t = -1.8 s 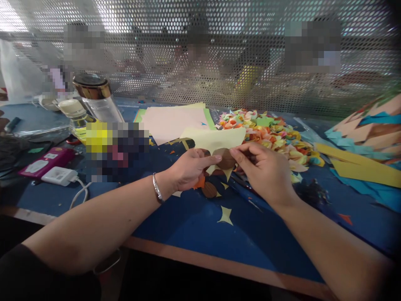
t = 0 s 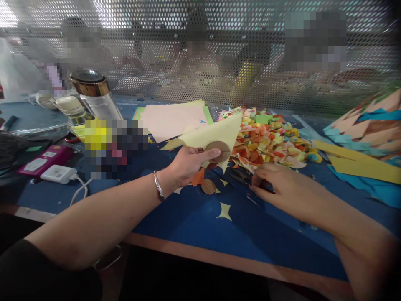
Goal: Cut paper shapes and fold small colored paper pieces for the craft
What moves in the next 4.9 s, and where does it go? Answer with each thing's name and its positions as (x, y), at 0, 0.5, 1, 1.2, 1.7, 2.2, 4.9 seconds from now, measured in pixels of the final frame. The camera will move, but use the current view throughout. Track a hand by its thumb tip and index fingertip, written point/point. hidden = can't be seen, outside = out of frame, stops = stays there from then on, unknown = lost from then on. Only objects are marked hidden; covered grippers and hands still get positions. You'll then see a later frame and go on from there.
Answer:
pale yellow paper sheet: (215, 135) (214, 133) (223, 134) (221, 130) (219, 130) (224, 131) hidden
large brown cardboard circle template: (217, 152) (219, 151) (228, 152) (226, 150) (224, 149) (228, 154) hidden
dark red-handled scissors: (253, 180) (254, 171) (249, 177) (250, 174) (252, 166) (252, 166) (247, 171)
left hand: (225, 148)/(221, 155) (228, 147)/(224, 146) (236, 149)/(235, 148) (233, 147)/(233, 145) (232, 146)/(228, 142) (238, 151)/(234, 153) unknown
right hand: (250, 187)/(256, 191) (250, 165)/(254, 175) (240, 161)/(238, 168) (247, 153)/(241, 173) (249, 154)/(239, 172) (249, 157)/(243, 177) (244, 166)/(251, 186)

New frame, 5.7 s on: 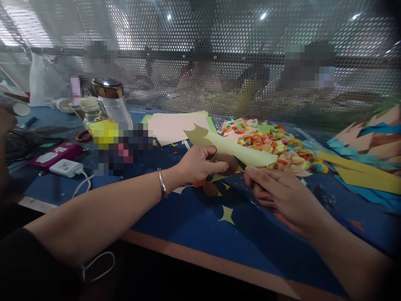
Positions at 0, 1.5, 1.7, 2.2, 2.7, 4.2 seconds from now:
left hand: (235, 170)/(221, 167) (229, 167)/(224, 163) (227, 164)/(220, 163) (241, 170)/(233, 165) (244, 175)/(236, 168) (238, 170)/(227, 167)

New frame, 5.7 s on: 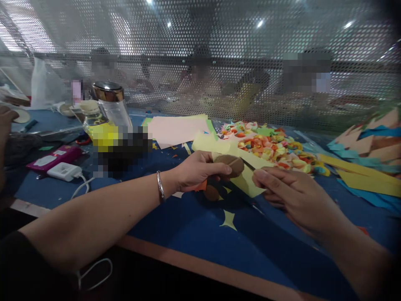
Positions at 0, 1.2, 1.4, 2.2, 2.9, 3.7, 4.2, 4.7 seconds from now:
pale yellow paper sheet: (232, 151) (231, 152) (232, 152) (234, 154) (235, 156) (237, 158) stops
large brown cardboard circle template: (229, 166) (229, 166) (228, 166) (229, 170) (230, 171) (230, 173) stops
left hand: (238, 171)/(230, 174) (235, 172)/(226, 174) (235, 172)/(227, 173) (234, 177)/(237, 172) (234, 177)/(238, 171) (232, 181)/(235, 177) stops

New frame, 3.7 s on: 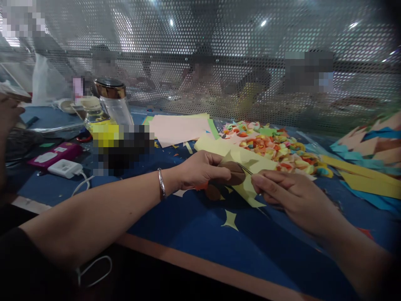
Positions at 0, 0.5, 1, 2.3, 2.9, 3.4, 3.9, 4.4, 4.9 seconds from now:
large brown cardboard circle template: (232, 173) (231, 175) (231, 176) (239, 166) (232, 165) (237, 169) stops
dark red-handled scissors: (251, 174) (250, 175) (250, 175) hidden (260, 165) (258, 171) stops
left hand: (234, 181)/(237, 177) (229, 182)/(232, 180) (231, 183)/(235, 181) (256, 167)/(245, 168) (246, 164)/(241, 166) (253, 171)/(243, 173) (249, 171)/(245, 173) (253, 172)/(246, 174) (252, 173)/(241, 171)

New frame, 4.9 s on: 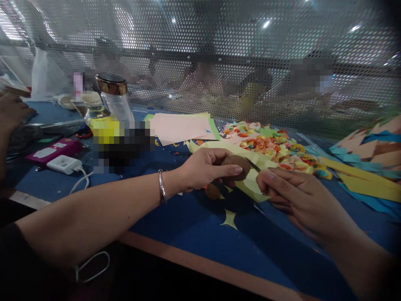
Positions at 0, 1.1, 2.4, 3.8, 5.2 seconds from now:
large brown cardboard circle template: (236, 167) (236, 169) (234, 172) stops
left hand: (253, 173)/(241, 171) (252, 174)/(242, 176) (246, 178)/(239, 180) (243, 183)/(235, 183) (247, 183)/(227, 182)
right hand: (257, 169)/(264, 195) (258, 172)/(264, 196) (255, 177)/(265, 197) (251, 177)/(271, 202) (252, 178)/(267, 201)

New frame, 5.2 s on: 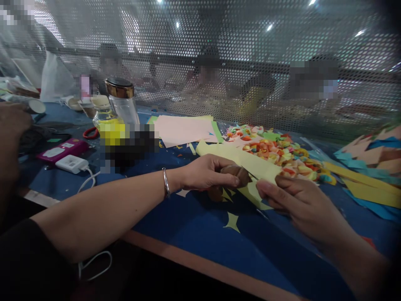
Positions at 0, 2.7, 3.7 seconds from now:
pale yellow paper sheet: (244, 161) hidden (229, 124)
large brown cardboard circle template: (236, 176) (240, 202) (240, 202)
dark red-handled scissors: (257, 179) (279, 167) (268, 166)
pale pink paper sheet: (184, 130) (184, 130) (187, 120)
right hand: (255, 182)/(270, 205) (275, 174)/(271, 184) (261, 175)/(264, 184)

